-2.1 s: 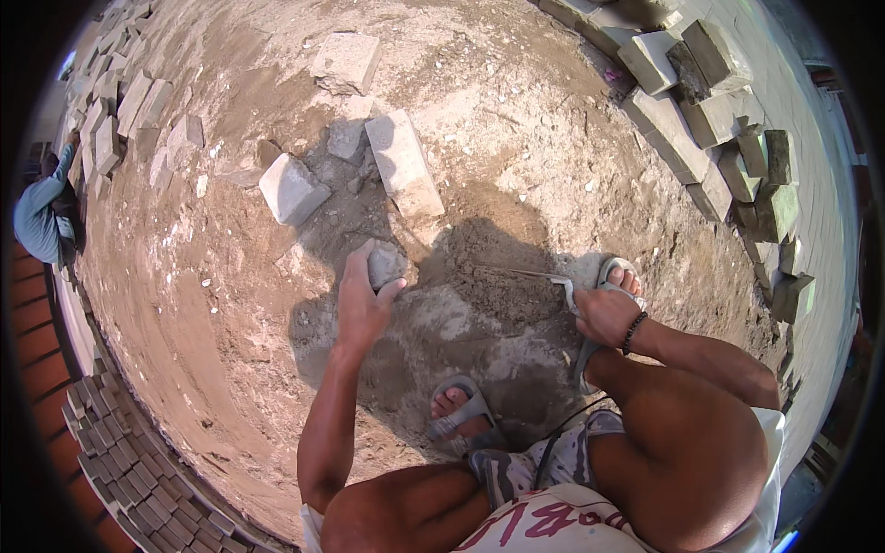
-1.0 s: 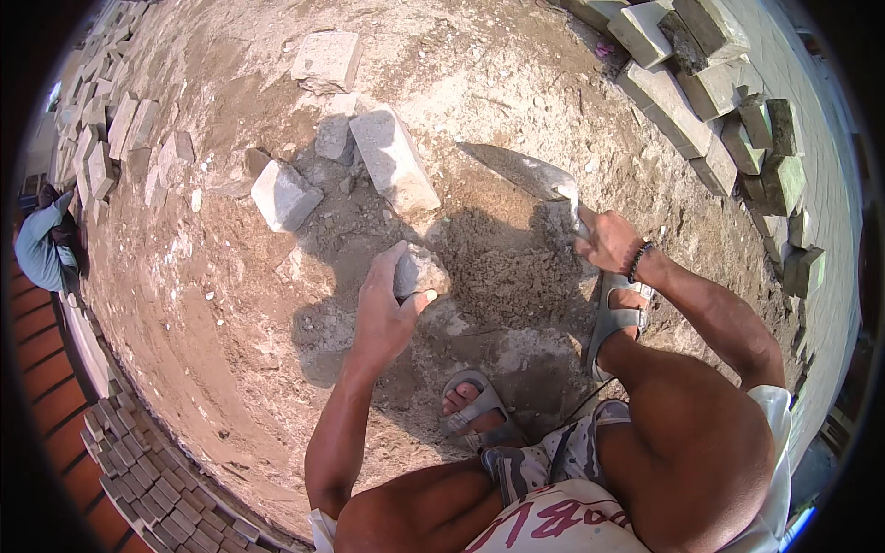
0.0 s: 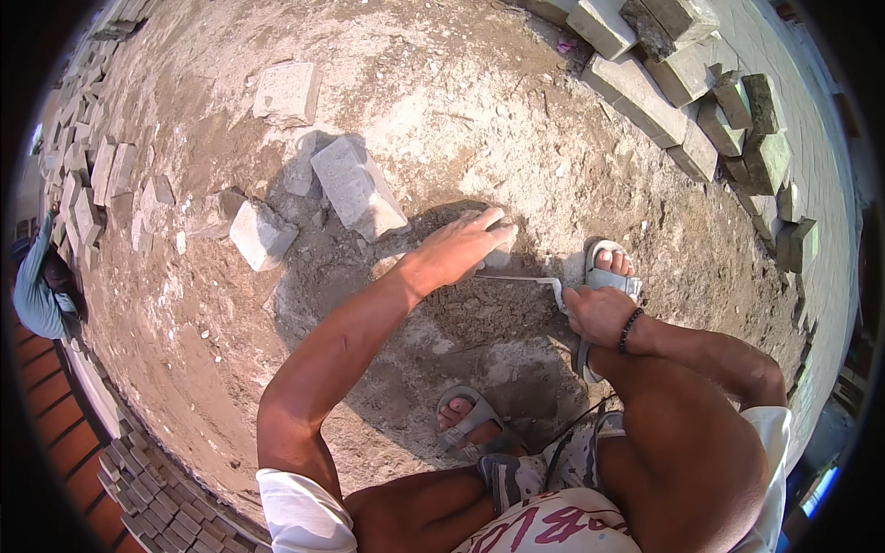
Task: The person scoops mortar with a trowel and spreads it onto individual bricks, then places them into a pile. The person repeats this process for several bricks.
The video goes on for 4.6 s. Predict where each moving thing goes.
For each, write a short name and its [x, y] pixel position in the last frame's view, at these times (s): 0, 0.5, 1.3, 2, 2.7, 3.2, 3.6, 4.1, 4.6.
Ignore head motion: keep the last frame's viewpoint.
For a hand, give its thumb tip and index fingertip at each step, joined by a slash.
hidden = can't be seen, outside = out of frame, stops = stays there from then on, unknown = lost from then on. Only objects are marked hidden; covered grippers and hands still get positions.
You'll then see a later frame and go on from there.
metal trowel: [532, 279] [541, 279] [538, 222] [580, 250] [575, 281] [530, 244] [552, 253] [541, 258] [548, 282]
small concrete chunk: [498, 245] [509, 240] [420, 252] [421, 261] [415, 278] [410, 282] [417, 282] [448, 231] [497, 243]
left hand: [476, 241]/[511, 221] [510, 261]/[501, 224] [429, 268]/[406, 230] [427, 279]/[406, 242] [425, 297]/[403, 259] [421, 299]/[398, 264] [428, 300]/[404, 264] [451, 248]/[429, 215] [488, 251]/[486, 224]
right hand: [576, 317]/[576, 303] [585, 317]/[588, 303] [592, 264]/[606, 263] [629, 298]/[640, 281] [622, 322]/[626, 303] [573, 290]/[581, 275] [608, 286]/[614, 266] [586, 301]/[590, 290] [593, 326]/[598, 312]

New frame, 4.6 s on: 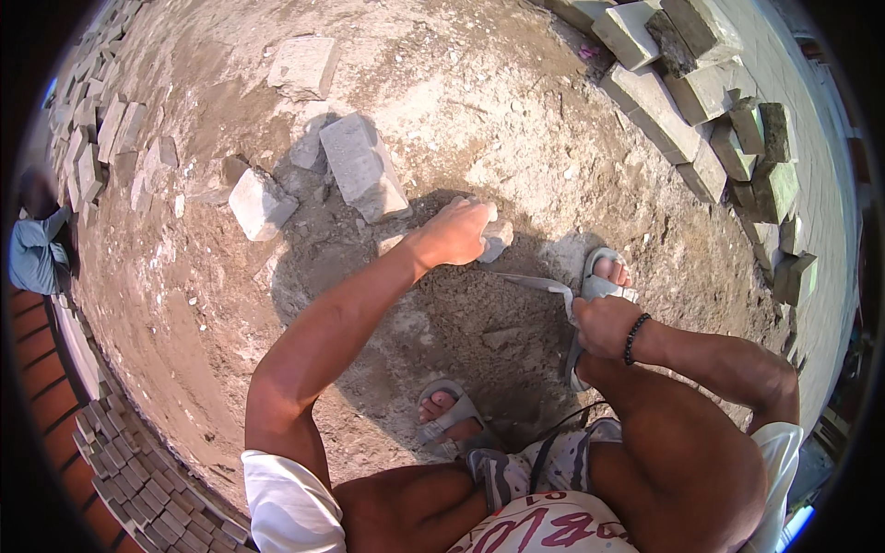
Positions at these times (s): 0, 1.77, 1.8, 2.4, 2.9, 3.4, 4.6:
metal trowel: [542, 283] [548, 283] [545, 273] [499, 261] [566, 251] [576, 140] [526, 190]
left hand: [485, 245]/[486, 218] [436, 233]/[428, 208] [430, 230]/[421, 204] [405, 265]/[387, 236] [460, 290]/[433, 239] [496, 274]/[481, 219] [377, 173]/[305, 137]
right hand: [584, 333]/[590, 319] [601, 314]/[605, 296] [599, 313]/[605, 294] [563, 307]/[571, 291] [632, 256]/[627, 243] [611, 219]/[614, 193] [587, 268]/[588, 237]

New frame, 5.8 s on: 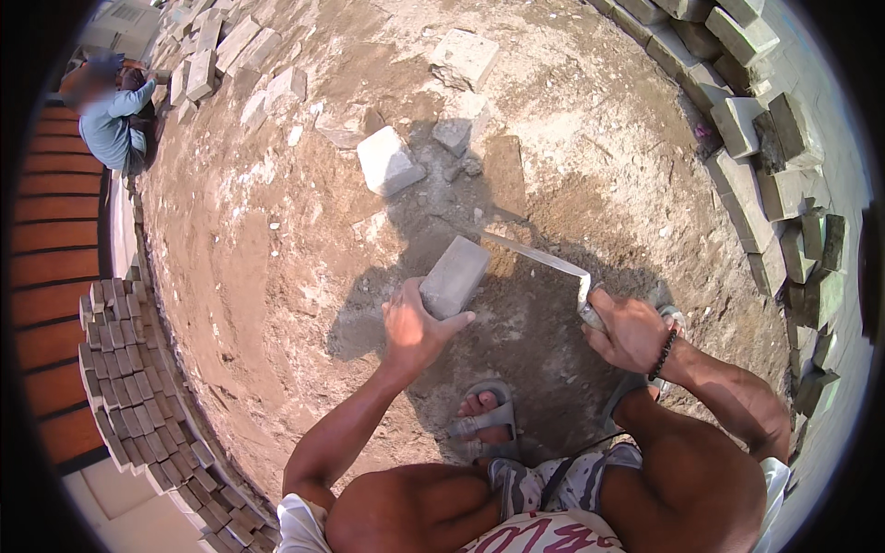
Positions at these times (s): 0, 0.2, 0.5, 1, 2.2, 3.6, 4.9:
metal trowel: [550, 260] [515, 276] [519, 245] [472, 266] [514, 245] [502, 275] [499, 227]
long grey paving brick: [454, 276] [455, 273] [464, 270] [451, 257] [451, 281] [446, 300] [413, 276]
left hand: [469, 317]/[421, 279] [474, 310]/[435, 278] [478, 308]/[440, 274] [470, 286]/[438, 257] [460, 319]/[435, 274] [459, 334]/[411, 287] [414, 316]/[369, 274]
right hand: [593, 331]/[599, 306] [564, 347]/[567, 320] [563, 311]/[567, 290] [540, 328]/[541, 302] [559, 320]/[570, 299] [540, 329]/[542, 313] [529, 318]/[530, 296]

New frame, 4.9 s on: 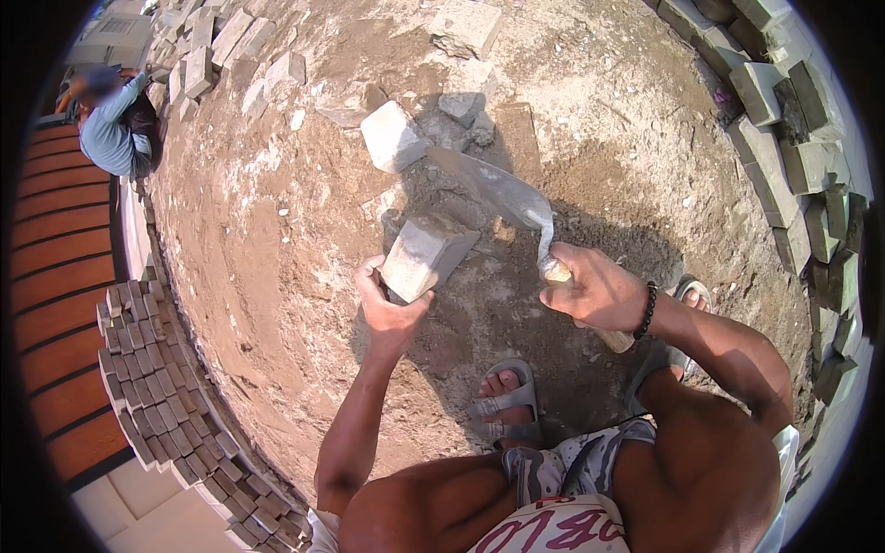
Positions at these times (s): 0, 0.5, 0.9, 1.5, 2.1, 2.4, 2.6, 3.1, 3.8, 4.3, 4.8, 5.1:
metal trowel: [514, 199] [476, 278] [468, 283] [502, 231] [471, 279] [470, 259] [504, 231] [512, 227] [456, 276] [474, 249] [448, 283] [504, 244]
long grey paving brick: [427, 254] [437, 262] [437, 263] [439, 261] [434, 265] [429, 272] stops
left hand: [431, 295]/[382, 254] [437, 305]/[395, 271] [442, 303]/[399, 272] [445, 298]/[402, 263] [425, 291]/[407, 276] [398, 280]/[400, 282] [391, 272]/[397, 272] [387, 270]/[373, 251] [369, 269]/[374, 278] [362, 263]/[362, 243] [368, 260]/[352, 248] [437, 259]/[410, 226]
right hand: [549, 295]/[551, 272] [522, 344]/[526, 317] [516, 353]/[521, 328] [526, 309]/[534, 288] [512, 347]/[521, 323] [516, 338]/[526, 312] [532, 310]/[544, 288] [534, 309]/[542, 287] [511, 349]/[520, 324] [503, 339]/[516, 320] [510, 360]/[521, 339] [526, 320]/[540, 302]

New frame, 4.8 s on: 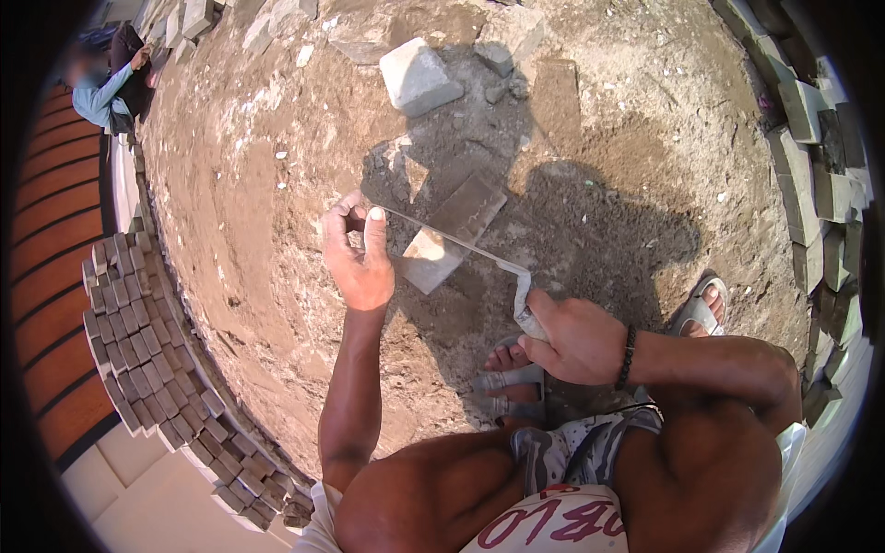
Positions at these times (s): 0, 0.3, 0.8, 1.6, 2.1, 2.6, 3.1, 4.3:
metal trowel: [470, 246] [532, 208] [533, 196] [533, 183] [543, 197] [547, 154] [543, 171] [535, 234]
long grey paving brick: [454, 232] [454, 232] [471, 207] [415, 243] [390, 286] [406, 262] [374, 249] [448, 241]
left hand: [378, 212]/[359, 196] [466, 219]/[438, 177] [462, 234]/[457, 204] [419, 269]/[376, 210] [344, 275]/[382, 248] [372, 257]/[413, 241] [368, 247]/[423, 221] [391, 233]/[440, 203]
right hand: [533, 339]/[545, 316] [548, 294]/[562, 276] [547, 287]/[561, 272] [551, 278]/[560, 257] [562, 298]/[566, 270] [582, 251]/[585, 215] [562, 290]/[560, 259] [584, 313]/[588, 281]

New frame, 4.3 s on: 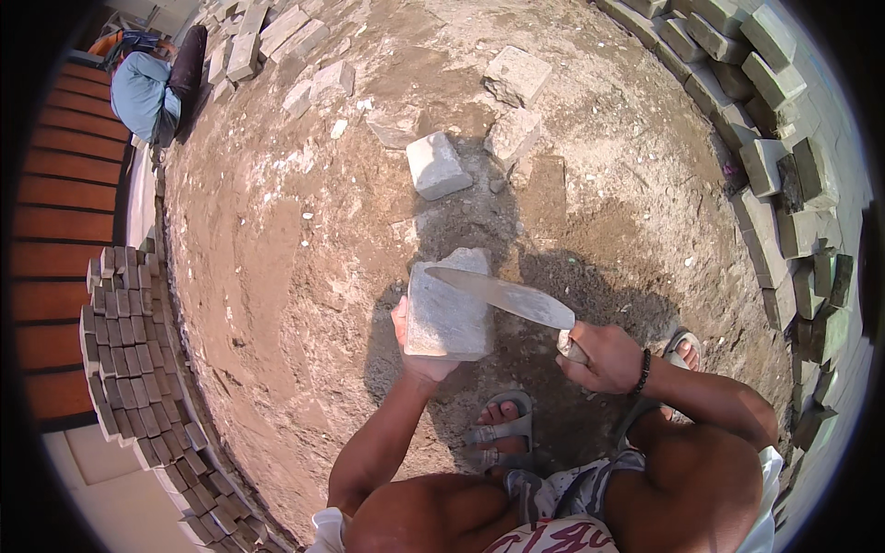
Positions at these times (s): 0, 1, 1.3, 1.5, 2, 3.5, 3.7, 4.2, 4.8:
metal trowel: [523, 300] [655, 280] [702, 318] [707, 322] [705, 319] [648, 297] [633, 295] [602, 291] [516, 287]
long grey paving brick: [449, 307] [540, 284] [749, 183] [823, 160] hidden hidden hidden hidden hidden
broken half paving brick: [437, 165] [437, 165] [437, 165] hidden hidden [450, 185] [455, 267] [460, 263] [465, 282]
left hand: [402, 296]/[445, 275] [541, 299]/[532, 236] [747, 211]/[742, 131] [831, 173]/[822, 114] [828, 131]/[816, 102] [448, 211]/[439, 162] [456, 286]/[462, 248] [468, 290]/[433, 219] [476, 315]/[433, 260]
right hand: [563, 364]/[566, 337] [649, 357]/[660, 341] [681, 383]/[691, 366] [685, 387]/[694, 372] [686, 386]/[697, 360] [641, 380]/[644, 370] [632, 379]/[634, 368] [601, 367]/[607, 356] [519, 347]/[531, 341]

